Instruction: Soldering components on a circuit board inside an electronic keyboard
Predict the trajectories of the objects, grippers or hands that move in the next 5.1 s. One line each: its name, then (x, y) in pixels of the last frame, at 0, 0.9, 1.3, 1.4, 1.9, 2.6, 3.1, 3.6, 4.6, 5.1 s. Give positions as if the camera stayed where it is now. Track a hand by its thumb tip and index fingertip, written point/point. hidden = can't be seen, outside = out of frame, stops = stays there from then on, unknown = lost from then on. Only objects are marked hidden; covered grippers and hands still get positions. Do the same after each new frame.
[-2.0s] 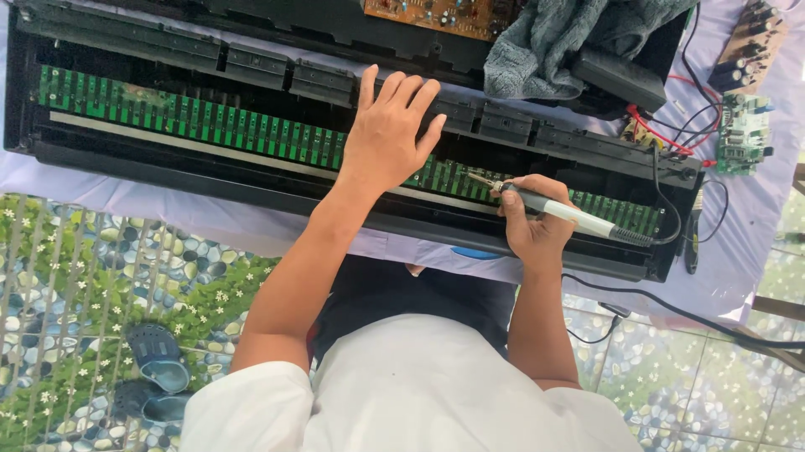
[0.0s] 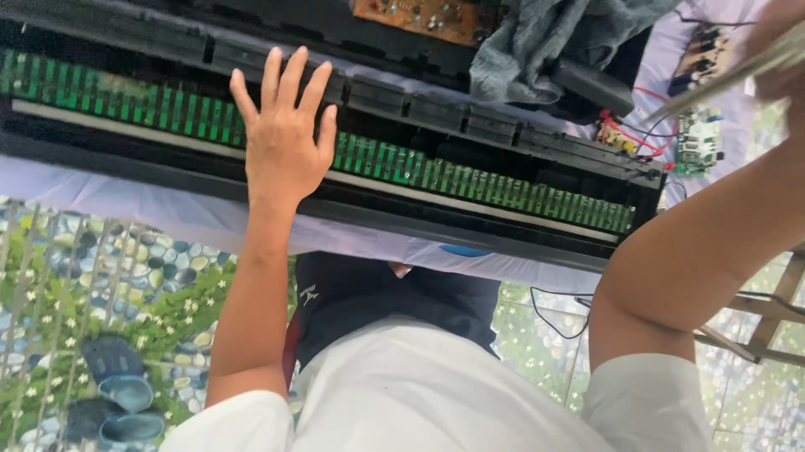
white and grey soldering iron: (757, 65) (512, 183) (517, 183) stops
right hand: (736, 46)/(732, 36) (465, 172)/(475, 165) stops

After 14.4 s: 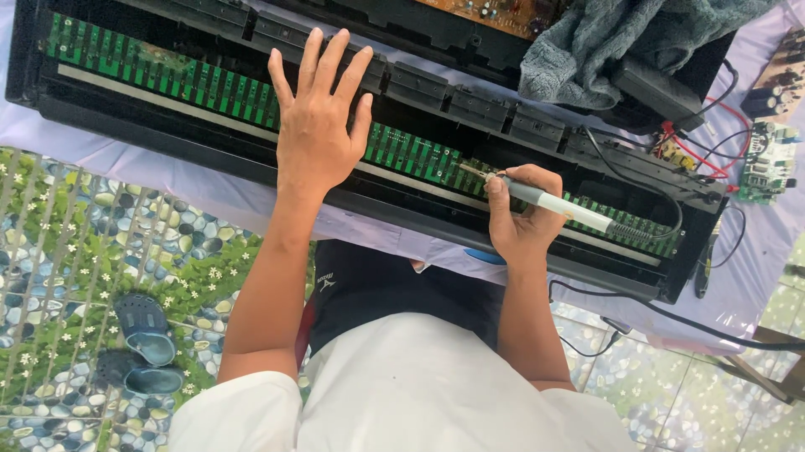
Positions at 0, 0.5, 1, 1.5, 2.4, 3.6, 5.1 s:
white and grey soldering iron: (550, 201) (550, 201) (551, 202) (550, 202) (549, 202) (540, 208) (531, 208)
right hand: (497, 180)/(513, 175) (496, 179)/(514, 174) (497, 180)/(513, 174) (497, 180)/(514, 175) (496, 180)/(513, 176) (486, 190)/(504, 178) (481, 190)/(495, 178)

